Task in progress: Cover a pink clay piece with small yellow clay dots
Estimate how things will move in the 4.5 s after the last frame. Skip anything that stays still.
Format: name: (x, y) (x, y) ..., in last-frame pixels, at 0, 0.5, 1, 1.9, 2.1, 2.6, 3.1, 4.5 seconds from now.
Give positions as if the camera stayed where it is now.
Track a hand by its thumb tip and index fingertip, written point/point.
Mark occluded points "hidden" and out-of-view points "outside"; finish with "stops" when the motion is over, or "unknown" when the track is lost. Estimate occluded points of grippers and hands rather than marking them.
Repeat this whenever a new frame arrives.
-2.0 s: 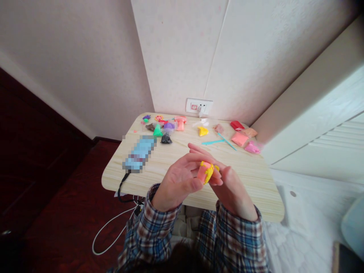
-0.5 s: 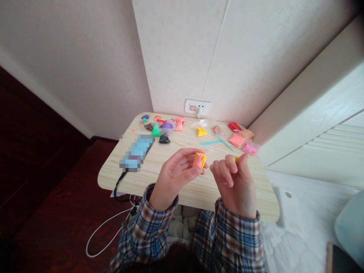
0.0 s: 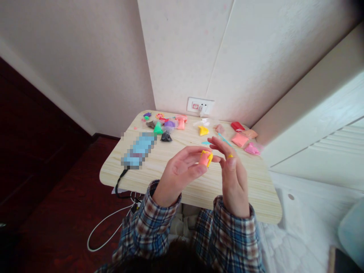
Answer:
pink clay piece with yellow trim: (206, 159) (206, 158) (191, 151) (195, 153) (196, 153) (193, 149) (193, 145) (190, 150)
small yellow clay lump: (230, 156) (217, 164) (203, 161) (203, 159) (204, 159) (201, 155) (201, 151) (202, 151)
left hand: (211, 164)/(210, 154) (213, 164)/(208, 154) (196, 154)/(193, 147) (205, 157)/(198, 148) (203, 157)/(199, 148) (196, 153)/(196, 146) (197, 149)/(196, 142) (191, 149)/(193, 146)
right hand: (229, 154)/(212, 139) (205, 161)/(200, 141) (199, 161)/(201, 154) (202, 160)/(203, 163) (203, 161)/(203, 163) (203, 156)/(199, 161) (204, 152)/(198, 158) (208, 152)/(204, 154)

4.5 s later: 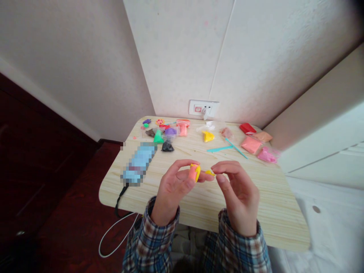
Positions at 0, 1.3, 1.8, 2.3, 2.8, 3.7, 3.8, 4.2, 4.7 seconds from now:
pink clay piece with yellow trim: (194, 173) (199, 182) (202, 184) (198, 180) (200, 183) (201, 180) (200, 181) (195, 176) (196, 177)
small yellow clay lump: (209, 173) (214, 180) (216, 182) (211, 179) (215, 181) (215, 178) (215, 179) (208, 174) (210, 175)
left hand: (195, 174)/(198, 165) (201, 189)/(206, 172) (206, 192)/(209, 177) (199, 186)/(202, 171) (202, 188)/(207, 174) (202, 186)/(206, 173) (202, 185)/(205, 171) (196, 180)/(198, 169) (198, 179)/(200, 169)
right hand: (216, 173)/(212, 175) (220, 181)/(216, 182) (220, 179)/(220, 186) (227, 177)/(223, 180) (220, 181)/(218, 184) (222, 179)/(220, 183) (224, 177)/(221, 182) (253, 172)/(244, 172) (259, 174)/(245, 185)

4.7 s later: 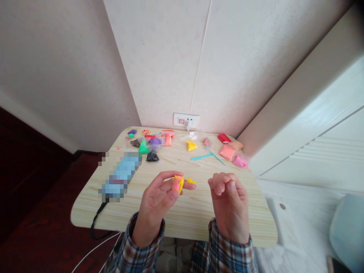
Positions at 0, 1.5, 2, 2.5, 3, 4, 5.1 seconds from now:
pink clay piece with yellow trim: (178, 184) (194, 200) (195, 205) (196, 205) (196, 203) (194, 208) (189, 200)
small yellow clay lump: (190, 181) hidden hidden hidden hidden (203, 195) (195, 190)
left hand: (179, 185)/(181, 176) (207, 219)/(197, 189) (209, 223)/(200, 194) (210, 226)/(201, 195) (208, 227)/(199, 193) (205, 239)/(194, 199) (199, 221)/(190, 189)
right hand: (227, 176)/(219, 187) (219, 193)/(215, 195) (198, 203)/(196, 204) (206, 205)/(198, 201) (217, 203)/(205, 194) (205, 193)/(203, 199) (217, 182)/(219, 184)

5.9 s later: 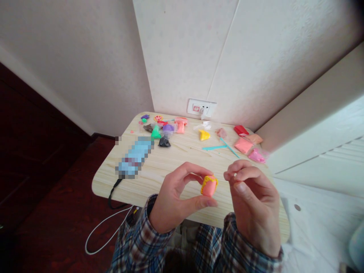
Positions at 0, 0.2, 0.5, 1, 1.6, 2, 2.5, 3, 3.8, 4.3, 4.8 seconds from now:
pink clay piece with yellow trim: (209, 186) (210, 188) (212, 189) (213, 191) (213, 191) (213, 191) (213, 192) (214, 193) (213, 195) (207, 191) (210, 186)
left hand: (224, 208)/(211, 178) (226, 210)/(213, 179) (229, 212)/(215, 181) (230, 215)/(216, 181) (228, 215)/(216, 181) (232, 218)/(218, 182) (236, 222)/(218, 183) (236, 228)/(219, 184) (230, 221)/(218, 186) (225, 213)/(213, 181) (227, 208)/(211, 179)
right hand: (231, 179)/(233, 184) (230, 182)/(223, 184) (214, 185)/(215, 186) (223, 188)/(218, 182) (224, 183)/(219, 185) (224, 184)/(220, 185) (221, 186)/(218, 185) (219, 185)/(219, 185) (223, 190)/(219, 187) (218, 189)/(214, 185) (207, 192)/(208, 179)

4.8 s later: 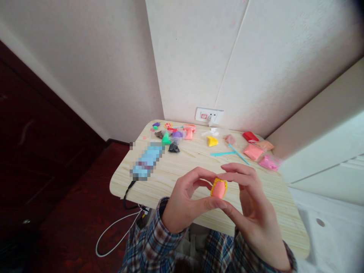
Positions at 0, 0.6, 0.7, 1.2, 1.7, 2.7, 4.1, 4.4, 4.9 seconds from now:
pink clay piece with yellow trim: (218, 189) (213, 196) (210, 191) (222, 153) (218, 162) (213, 205) (219, 210) (217, 211) (218, 217)
small yellow clay lump: hidden hidden hidden hidden (234, 155) (226, 195) (230, 207) (229, 210) (227, 210)
left hand: (234, 208)/(220, 182) (223, 208)/(213, 188) (221, 204)/(210, 187) (236, 157)/(221, 150) (231, 179)/(213, 168) (225, 223)/(217, 203) (228, 232)/(216, 203) (227, 234)/(215, 202) (231, 248)/(214, 209)
right hand: (216, 194)/(217, 182) (208, 206)/(204, 183) (206, 203)/(202, 178) (219, 161)/(213, 143) (246, 151)/(232, 150) (228, 197)/(224, 195) (233, 204)/(228, 214) (233, 204)/(227, 213) (230, 212)/(224, 222)

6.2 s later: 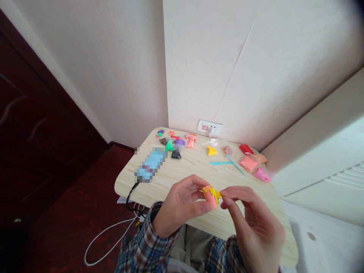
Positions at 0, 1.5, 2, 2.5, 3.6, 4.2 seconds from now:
pink clay piece with yellow trim: (210, 197) (215, 203) (223, 209) (226, 212) (221, 209) (225, 210)
small yellow clay lump: (218, 195) hidden hidden hidden hidden (230, 205)
left hand: (220, 210)/(209, 194) (233, 228)/(213, 198) (247, 235)/(221, 205) (251, 239)/(228, 212) (243, 229)/(219, 205) (248, 240)/(223, 207)
right hand: (223, 195)/(220, 200) (254, 201)/(252, 206) (266, 212)/(255, 218) (229, 208)/(227, 208) (249, 210)/(243, 198) (233, 205)/(232, 210)

